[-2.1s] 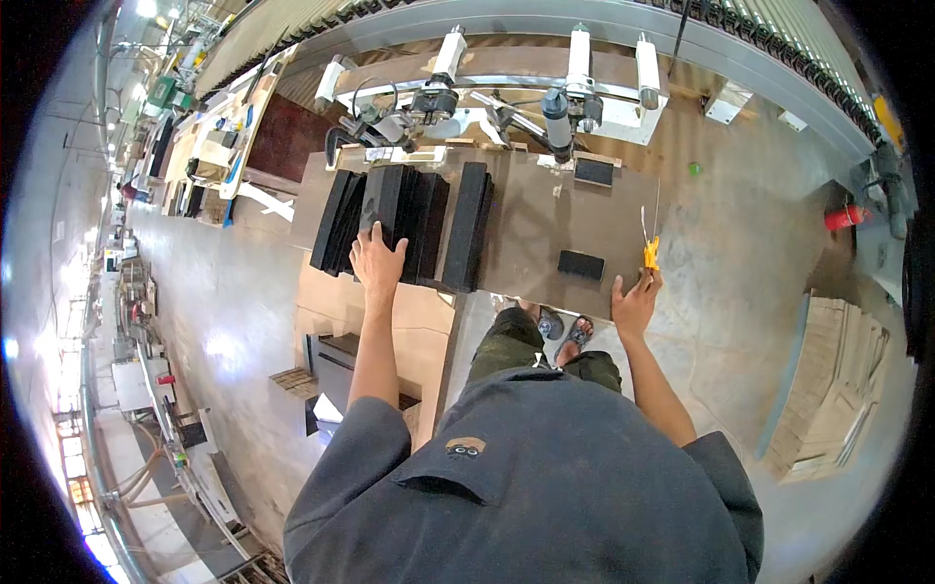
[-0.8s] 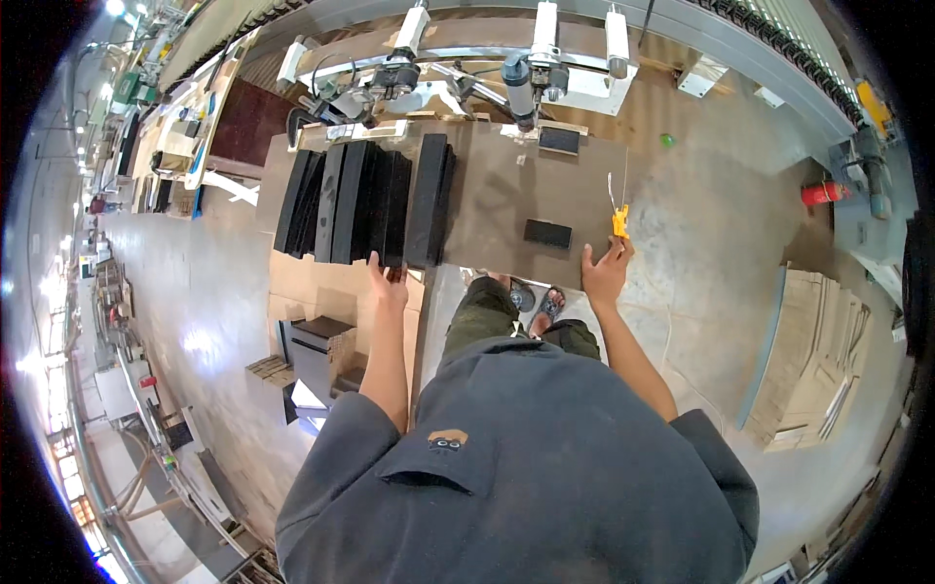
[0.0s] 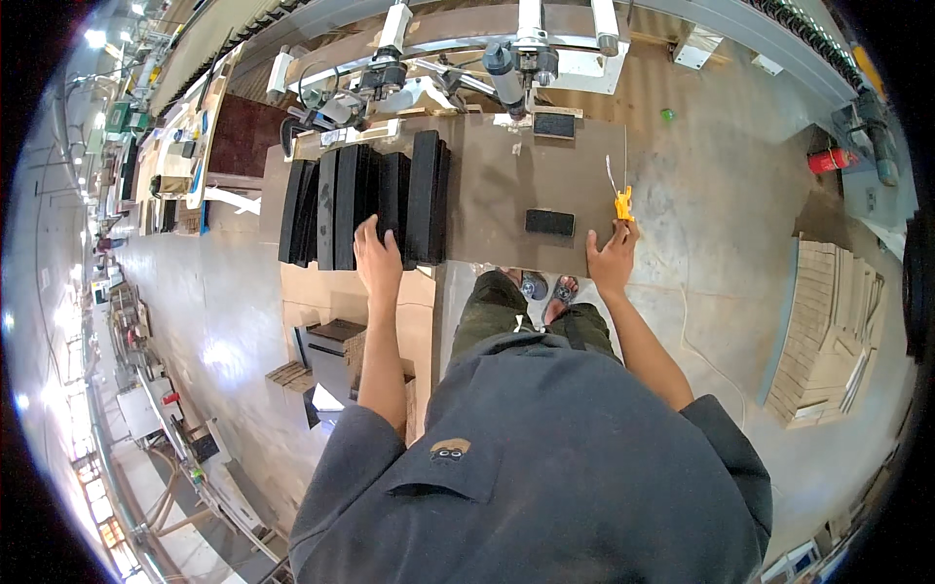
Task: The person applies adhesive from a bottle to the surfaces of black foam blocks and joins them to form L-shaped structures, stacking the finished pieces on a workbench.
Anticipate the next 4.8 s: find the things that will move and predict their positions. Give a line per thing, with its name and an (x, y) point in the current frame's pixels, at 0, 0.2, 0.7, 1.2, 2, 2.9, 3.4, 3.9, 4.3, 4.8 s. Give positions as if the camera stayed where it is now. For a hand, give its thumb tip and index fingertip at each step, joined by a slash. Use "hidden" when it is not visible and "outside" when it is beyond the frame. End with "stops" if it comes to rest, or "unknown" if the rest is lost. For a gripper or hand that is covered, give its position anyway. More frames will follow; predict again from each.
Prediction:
stack of black strips: (393, 197) (390, 191) (390, 194) (397, 209) (386, 233) (462, 211) (476, 215) (481, 215) (452, 211) (433, 206)
left hand: (388, 233)/(374, 218) (393, 218)/(372, 198) (398, 214)/(370, 209) (386, 253)/(402, 255) (376, 304)/(387, 287) (446, 261)/(458, 262) (401, 288)/(420, 282) (437, 255)/(438, 257) (421, 263)/(423, 261) (411, 262)/(416, 262)
right hand: (594, 233)/(619, 220) (592, 233)/(617, 220) (592, 231)/(617, 219) (595, 233)/(620, 219) (595, 233)/(619, 221) (593, 234)/(617, 221) (593, 231)/(626, 219) (464, 209)/(486, 198) (443, 217)/(476, 196) (446, 214)/(481, 202)

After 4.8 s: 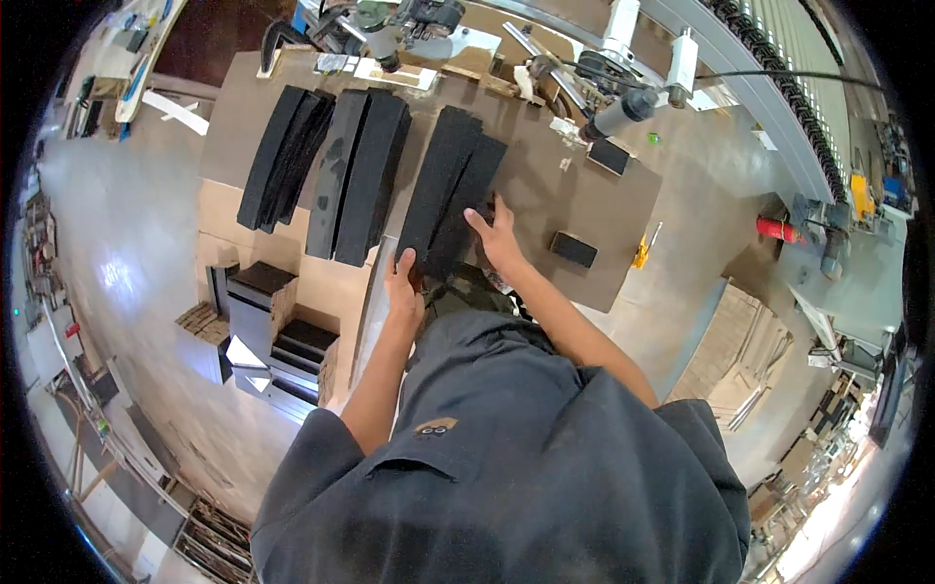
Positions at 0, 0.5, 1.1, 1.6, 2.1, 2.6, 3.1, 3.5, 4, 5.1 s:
long black strip: hidden hidden hidden (504, 189) (557, 178) (547, 181) stops
left hand: (409, 250)/(404, 243) (464, 271)/(448, 243) (470, 230)/(452, 210) (499, 226)/(489, 193) (554, 204)/(544, 173) (517, 235)/(528, 209) (525, 240)/(532, 212) (528, 239)/(533, 211) (525, 236)/(531, 207) (545, 184)/(557, 185)
right hand: (468, 208)/(496, 197) (594, 271)/(608, 261) (607, 250)/(625, 254) stops

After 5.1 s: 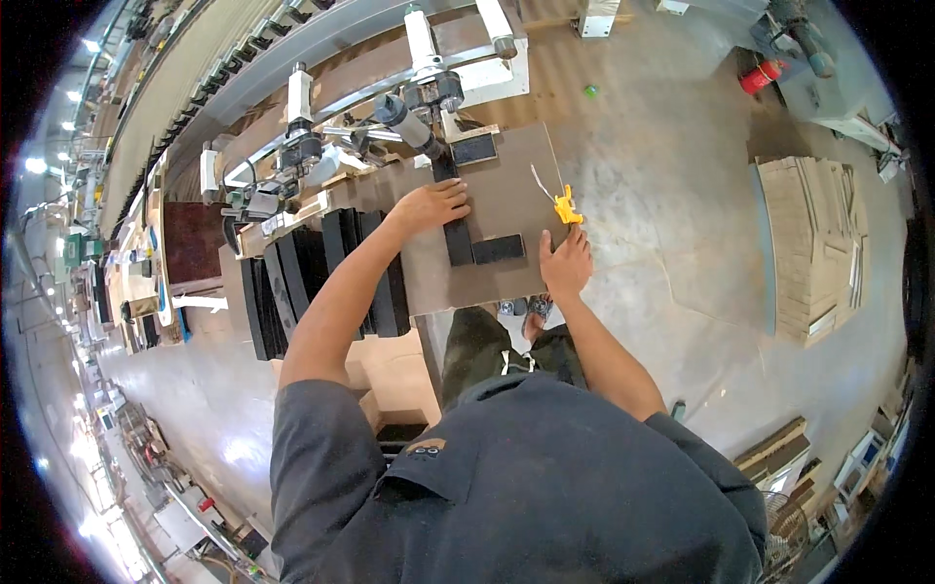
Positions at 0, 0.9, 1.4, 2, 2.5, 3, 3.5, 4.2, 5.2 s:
left hand: (450, 212)/(461, 206) (456, 203)/(430, 190) (466, 271)/(446, 241) (471, 272)/(452, 246) (476, 268)/(458, 243) (478, 266)/(461, 239) (476, 268)/(461, 243) (456, 256)/(441, 232) (469, 261)/(449, 235)
right hand: (546, 233)/(577, 223) (548, 234)/(579, 225) (545, 236)/(577, 225) (546, 238)/(576, 228) (553, 236)/(583, 226) (553, 231)/(586, 222) (553, 236)/(584, 232) (529, 234)/(561, 211) (527, 238)/(568, 216)

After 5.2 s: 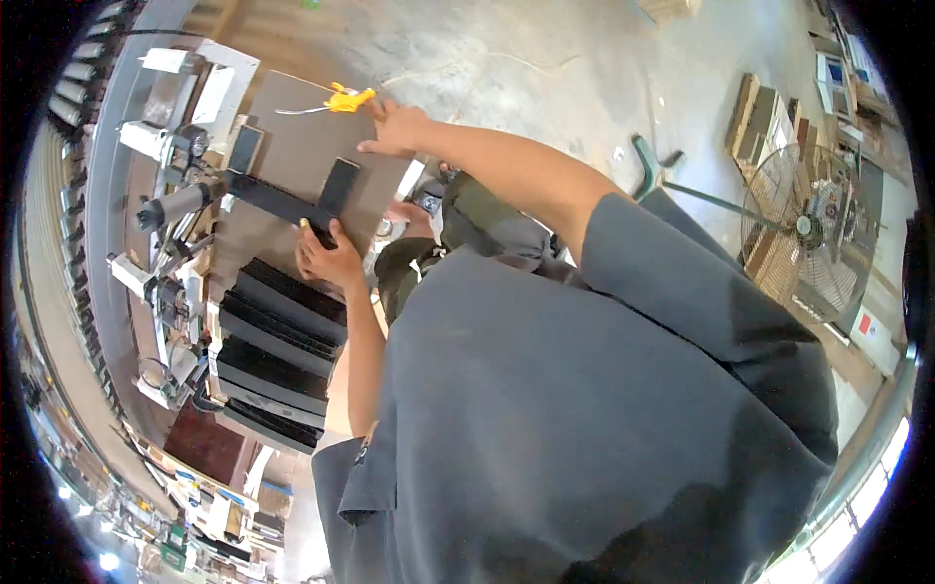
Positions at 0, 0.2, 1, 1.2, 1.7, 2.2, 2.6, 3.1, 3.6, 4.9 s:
long black strip: (280, 203) (276, 202) (281, 252) (269, 270) (244, 330) (260, 332) (261, 335) (261, 335) (261, 335) hidden
long black strip: hidden hidden hidden hidden hidden hidden hidden (266, 328) (258, 328) (291, 297)
left hand: (337, 218)/(303, 220) (323, 206)/(286, 223) (293, 265)/(295, 236) (284, 282)/(293, 248) (309, 316)/(270, 318) (328, 319)/(287, 337) (312, 318)/(289, 320) (291, 335)/(270, 349) (268, 340)/(262, 334) (348, 335)/(327, 336)
right hand: (358, 152)/(373, 100) (367, 147)/(385, 95) (376, 149)/(387, 94) (377, 146)/(387, 94) (379, 142)/(391, 86) (383, 139)/(397, 85) (378, 142)/(393, 86) (377, 140)/(391, 85) (379, 140)/(393, 83) (378, 134)/(385, 79)

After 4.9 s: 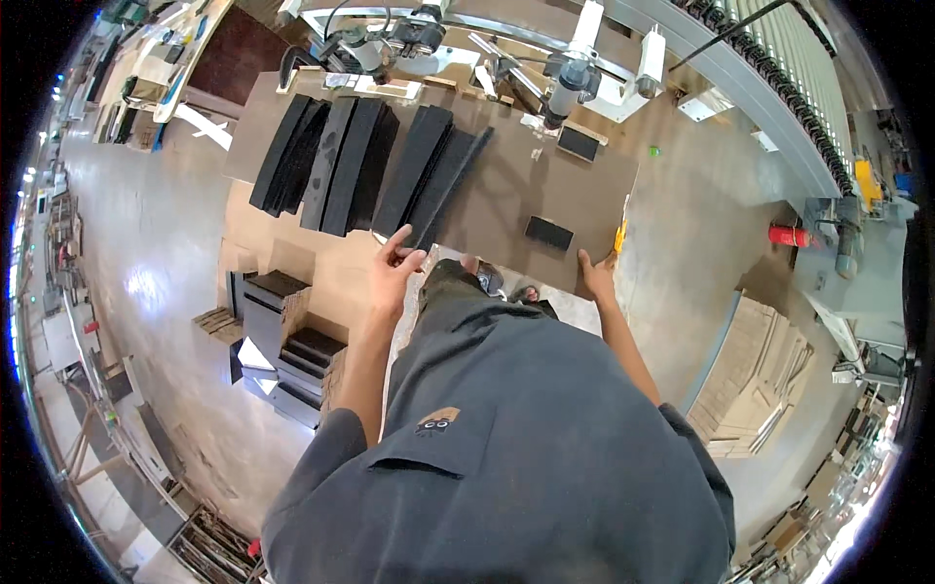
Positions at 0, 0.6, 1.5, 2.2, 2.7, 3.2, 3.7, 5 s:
stack of black strips: (443, 182) (443, 182) (443, 196) (566, 231) (594, 234) (605, 244) stops
long black strip: (451, 190) (441, 189) hidden hidden hidden (590, 217) (534, 176) (533, 172)
left hand: (423, 254)/(410, 227) (398, 230)/(368, 207) (420, 244)/(427, 249) (527, 271)/(527, 275) (552, 291)/(540, 292) (574, 238)/(565, 213) (519, 182)/(519, 161) (515, 238)/(511, 198)
right hand: (577, 250)/(616, 246) (578, 252)/(613, 250) (577, 252)/(610, 253) (605, 258)/(628, 262) (562, 264)/(600, 261) (555, 263)/(588, 255) (598, 285)/(618, 289) (659, 575)/(621, 574)

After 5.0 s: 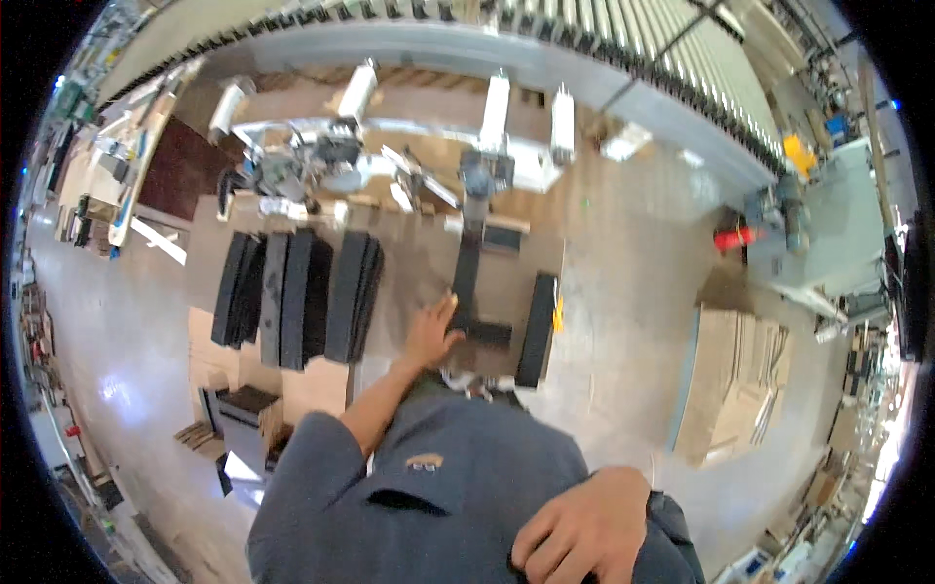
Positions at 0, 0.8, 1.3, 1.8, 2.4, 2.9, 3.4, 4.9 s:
long black strip: (466, 273) (465, 275) (467, 282) (478, 283) (461, 302) (462, 261) (487, 257) (457, 272)
left hand: (462, 335)/(451, 299) (462, 328)/(458, 293) (462, 333)/(460, 301) (466, 290)/(488, 286) (446, 308)/(463, 289) (466, 264)/(447, 244) (471, 292)/(465, 260) (440, 316)/(439, 290)
right hand: outside outside outside outside (524, 452)/(535, 432) (544, 449)/(555, 438) (537, 453)/(545, 443) (553, 441)/(560, 435)

